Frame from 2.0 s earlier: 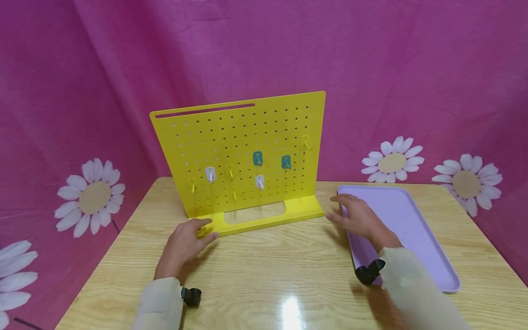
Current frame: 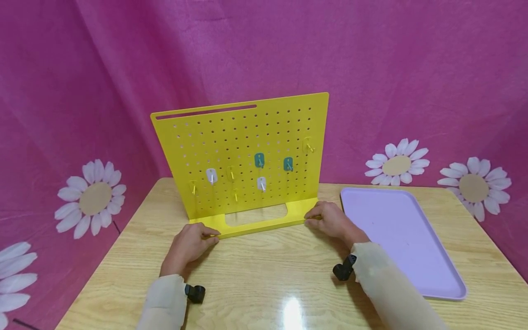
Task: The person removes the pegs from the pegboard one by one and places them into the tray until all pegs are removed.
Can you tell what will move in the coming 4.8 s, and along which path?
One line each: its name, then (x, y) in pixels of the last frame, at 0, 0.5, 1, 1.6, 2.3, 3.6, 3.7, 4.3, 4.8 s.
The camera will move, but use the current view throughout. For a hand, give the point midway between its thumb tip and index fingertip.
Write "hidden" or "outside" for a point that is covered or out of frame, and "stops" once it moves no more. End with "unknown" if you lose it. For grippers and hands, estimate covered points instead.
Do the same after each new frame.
yellow pegboard: (247, 162) (246, 163) (247, 163) (255, 165) (262, 168) (270, 174) stops
left hand: (225, 235) (224, 233) (225, 234) (228, 235) (229, 237) (231, 240) (231, 241) (225, 222) (211, 205)
right hand: (307, 218) (307, 218) (307, 219) (313, 226) (316, 233) (321, 246) (321, 246) (324, 236) (335, 221)

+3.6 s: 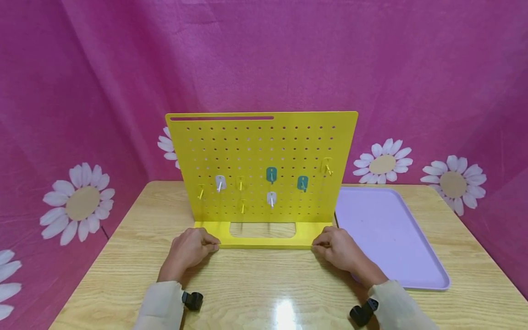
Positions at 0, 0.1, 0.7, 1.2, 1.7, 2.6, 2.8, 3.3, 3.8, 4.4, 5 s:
yellow peg: (328, 167) (328, 167) (328, 167) (328, 167) (328, 167) (328, 167) (328, 166) (328, 166) (336, 165) (360, 175) (355, 188)
left hand: (224, 242) (224, 242) (218, 224) (204, 207) (196, 199) (197, 197) stops
right hand: (313, 244) (313, 244) (316, 234) (327, 219) (336, 196) (330, 175) (329, 174) (329, 176) (338, 175) (360, 183) (356, 191)

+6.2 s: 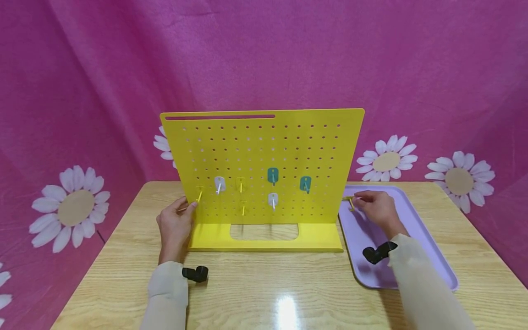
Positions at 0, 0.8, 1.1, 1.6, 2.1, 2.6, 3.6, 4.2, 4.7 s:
green peg: (305, 184) (305, 184) (305, 184) (305, 184) (306, 183) (305, 183) (333, 187) (363, 191) (366, 192)
right hand: (353, 196) (350, 189) (339, 190) (321, 190) (309, 191) (308, 190) (337, 197) (365, 199) (368, 199)

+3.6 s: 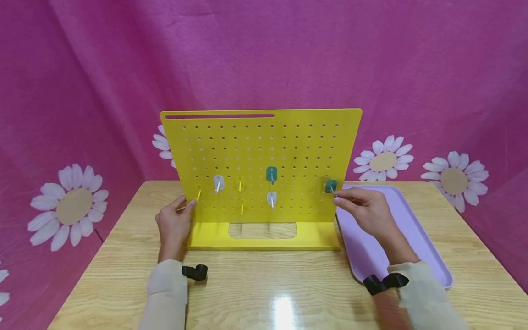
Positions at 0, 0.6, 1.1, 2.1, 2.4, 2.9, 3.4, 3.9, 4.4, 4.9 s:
green peg: (331, 186) (361, 189) (363, 191) (361, 198) (355, 201) stops
right hand: (335, 196) (362, 198) (365, 198) (359, 201) (359, 201) (359, 196) (341, 190) (314, 187) (290, 185) (277, 181)

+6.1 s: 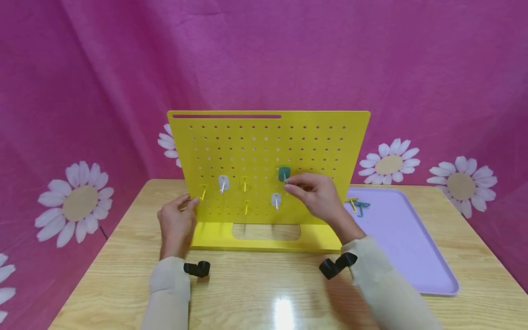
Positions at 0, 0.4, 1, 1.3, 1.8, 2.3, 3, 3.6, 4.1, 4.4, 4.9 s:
green peg: (284, 174) (311, 178) (360, 189) (366, 193) (372, 197) (372, 202) (366, 212) stops
right hand: (288, 185) (316, 190) (361, 198) (367, 201) (371, 201) (370, 205) (367, 204) (353, 201) (330, 204) (316, 207) (292, 209)

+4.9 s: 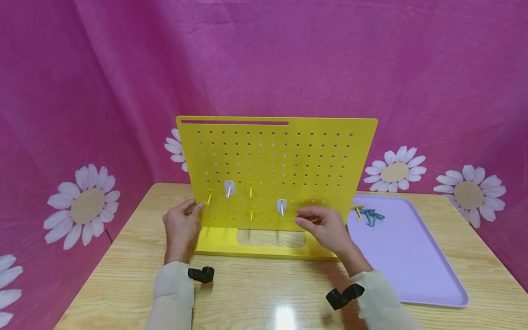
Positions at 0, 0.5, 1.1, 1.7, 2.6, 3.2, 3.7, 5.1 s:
white peg: (281, 205) (281, 205) (281, 206) (292, 203) (354, 205) (369, 208) (364, 212) hidden
right hand: (297, 214) (285, 215) (283, 214) (294, 212) (352, 215) (367, 212) (364, 215) (346, 210)

